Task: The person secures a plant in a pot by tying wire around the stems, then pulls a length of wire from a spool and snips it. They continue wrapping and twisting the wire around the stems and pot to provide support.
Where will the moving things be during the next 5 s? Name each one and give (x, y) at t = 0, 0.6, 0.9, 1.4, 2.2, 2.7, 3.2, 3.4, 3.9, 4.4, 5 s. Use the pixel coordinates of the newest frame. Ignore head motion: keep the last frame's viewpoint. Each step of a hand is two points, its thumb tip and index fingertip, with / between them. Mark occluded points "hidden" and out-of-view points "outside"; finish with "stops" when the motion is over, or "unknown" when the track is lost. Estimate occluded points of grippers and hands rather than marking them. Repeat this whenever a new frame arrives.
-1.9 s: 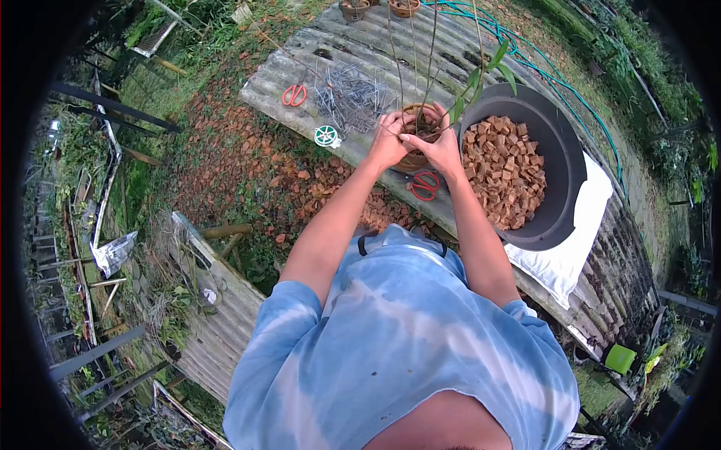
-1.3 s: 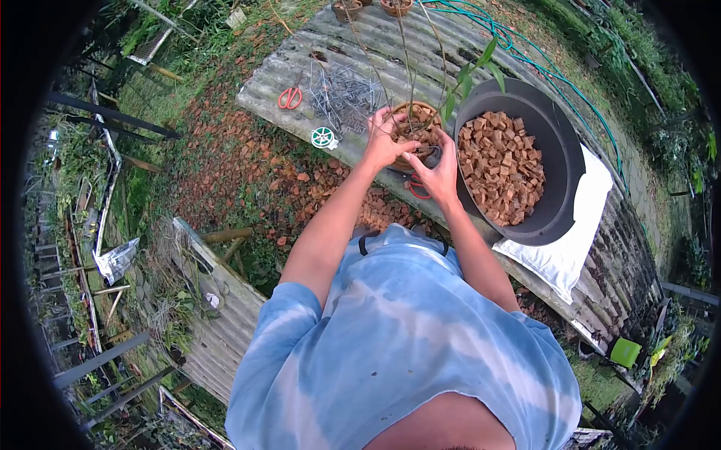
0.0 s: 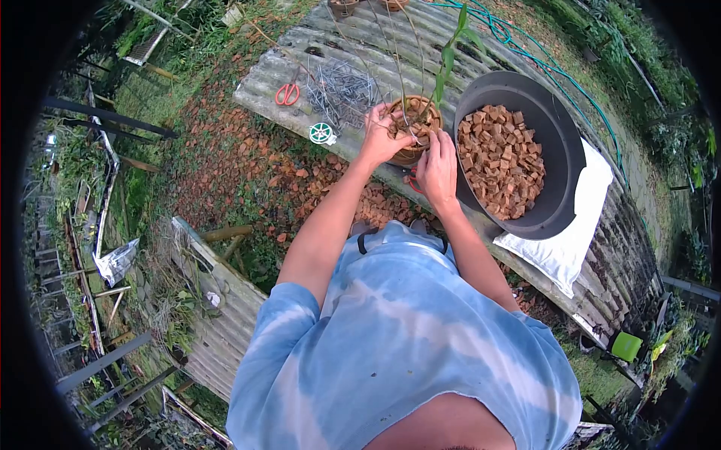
thin gray metal wire: hidden (431, 145) (432, 148) hidden hidden (417, 148) stops
left hand: (414, 141)/(401, 114) (411, 139)/(400, 114) (412, 136)/(401, 115) (410, 135)/(401, 114) (410, 133)/(401, 111) (411, 133)/(402, 108) (413, 135)/(404, 107) (416, 135)/(406, 105) (420, 128)/(403, 104) (425, 132)/(402, 109) (422, 137)/(405, 106)
right hand: (429, 154)/(435, 133) (437, 146)/(438, 142) (440, 147)/(434, 147) (429, 150)/(429, 151) (430, 149)/(431, 144) (419, 156)/(423, 150) (422, 159)/(422, 148) (423, 158)/(421, 148) (423, 155)/(432, 143) stops

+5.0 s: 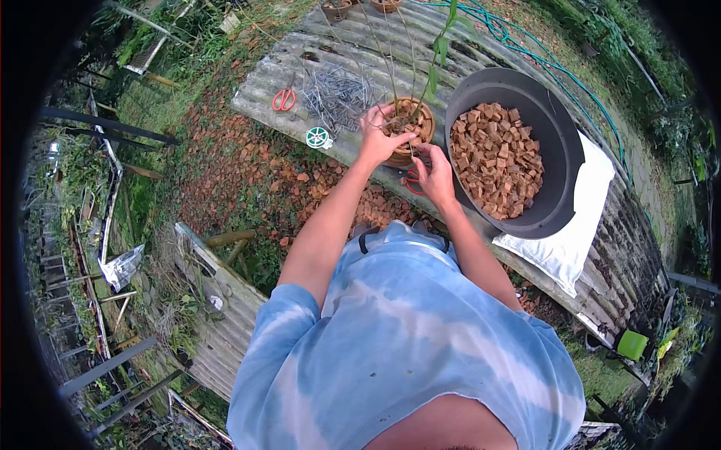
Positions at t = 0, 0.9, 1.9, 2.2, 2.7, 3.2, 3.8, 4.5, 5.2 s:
orchid plant with long thin stems: (404, 82) (404, 79) (401, 75) (400, 74) (398, 102) (423, 77) (421, 75) (418, 71) (408, 71)
left hand: (414, 138)/(395, 108) (409, 135)/(391, 95) (404, 114)/(396, 104) (406, 111)/(396, 107) (407, 112)/(399, 112) (408, 105)/(401, 104) (413, 105)/(407, 98) (426, 124)/(423, 98) (421, 117)/(410, 94)

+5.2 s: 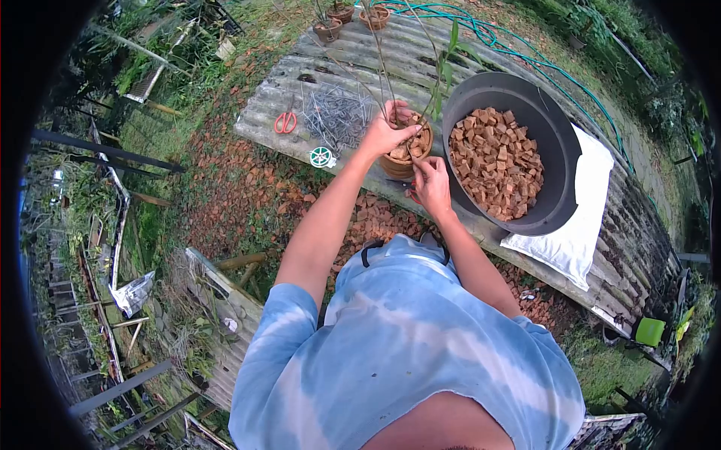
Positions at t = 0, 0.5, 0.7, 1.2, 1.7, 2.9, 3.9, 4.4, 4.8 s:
thin gray metal wire: (410, 155) (409, 155) (410, 155) (423, 165) hidden hidden hidden (413, 160) (410, 157)
left hand: (418, 128)/(406, 107) (413, 129)/(404, 109) (414, 133)/(402, 108) (418, 129)/(403, 110) (412, 123)/(399, 109) (409, 126)/(402, 105) (405, 121)/(405, 110) (400, 115)/(407, 115) (401, 123)/(405, 118)
right hand: (418, 167)/(415, 159) (416, 169)/(414, 159) (417, 169)/(415, 160) (424, 177)/(426, 170) (431, 190)/(437, 188) (421, 186)/(431, 167) (415, 164)/(418, 161) (417, 166)/(422, 152) (412, 169)/(413, 162)

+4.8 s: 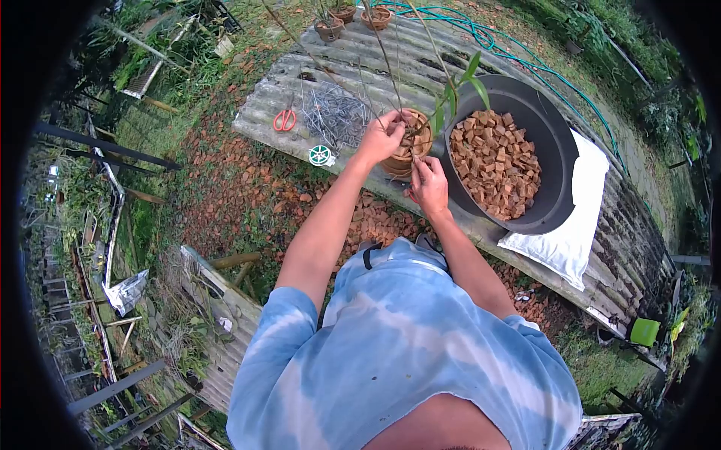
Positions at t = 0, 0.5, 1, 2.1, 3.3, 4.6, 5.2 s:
green and white wire spool: (320, 155) (320, 155) (320, 155) (320, 155) (320, 155) (312, 153) (266, 186)
left hand: (404, 121)/(408, 117) (404, 118)/(405, 119) (411, 123)/(410, 121) (413, 130)/(400, 111) (324, 201)/(318, 198) (307, 175)/(302, 172) (266, 187)/(268, 173)
right hand: (414, 168)/(415, 161) (419, 168)/(424, 157) (418, 166)/(425, 159) (417, 168)/(430, 153) (337, 194)/(344, 184) (307, 160)/(323, 142) (280, 194)/(281, 161)

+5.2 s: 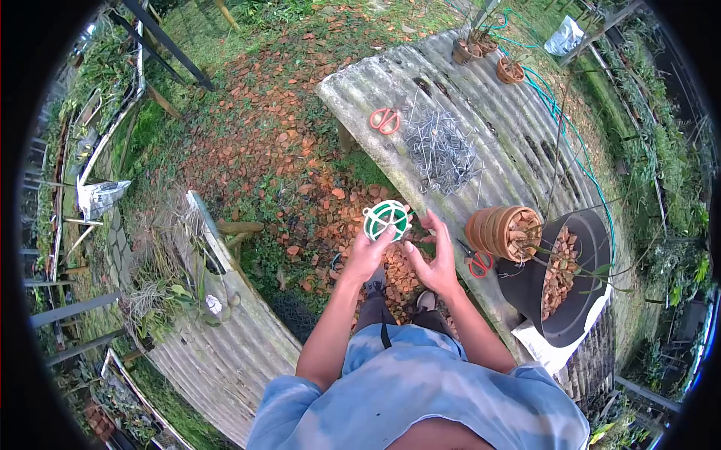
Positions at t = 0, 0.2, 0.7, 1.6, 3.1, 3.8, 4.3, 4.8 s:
green and white wire spool: (386, 220) (393, 247) (475, 343) (470, 380) (423, 359) (443, 357) (447, 372) (445, 371)
left hand: (392, 226)/(396, 207) (393, 254)/(398, 238) (470, 348)/(467, 327) (471, 384)/(465, 362) (413, 366)/(400, 350) (438, 366)/(423, 341) (465, 366)/(467, 346) (459, 363)/(459, 346)
right hand: (410, 246)/(430, 210) (425, 273)/(427, 247) (510, 344)/(503, 334) (490, 378)/(494, 372) (488, 353)/(486, 351) (492, 335)/(489, 332) (488, 332)/(487, 331) (493, 345)/(493, 342)

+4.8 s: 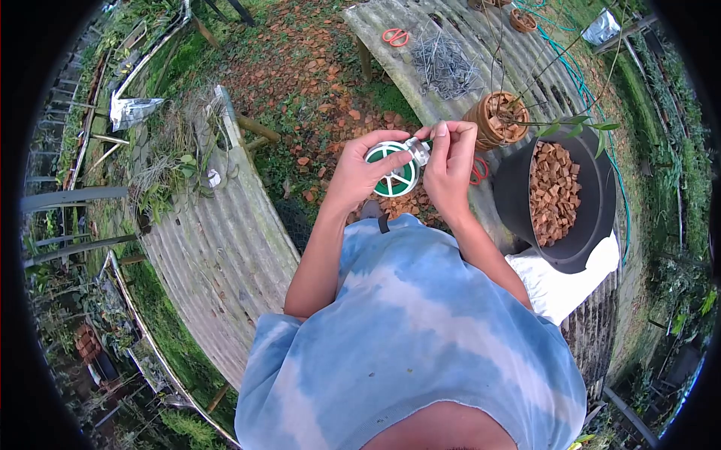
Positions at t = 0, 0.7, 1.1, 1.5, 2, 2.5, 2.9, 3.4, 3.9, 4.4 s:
green and white wire spool: (392, 169) (383, 166) (387, 166) (384, 161) (418, 161) (435, 162) (431, 165) (436, 175) (434, 180) (435, 174)
left hand: (405, 152)/(408, 137) (399, 153)/(398, 137) (406, 160)/(403, 140) (399, 146)/(395, 131) (437, 136)/(436, 135) (450, 130)/(452, 134) (439, 126)/(442, 132) (437, 140)/(441, 149) (429, 146)/(434, 153) (434, 144)/(438, 148)
right hand: (440, 124)/(442, 126) (428, 118)/(421, 112) (421, 129)/(416, 135) (429, 132)/(424, 134) (447, 134)/(448, 136) (471, 134)/(465, 134) (459, 131)/(456, 135) (457, 142)/(462, 147) stops

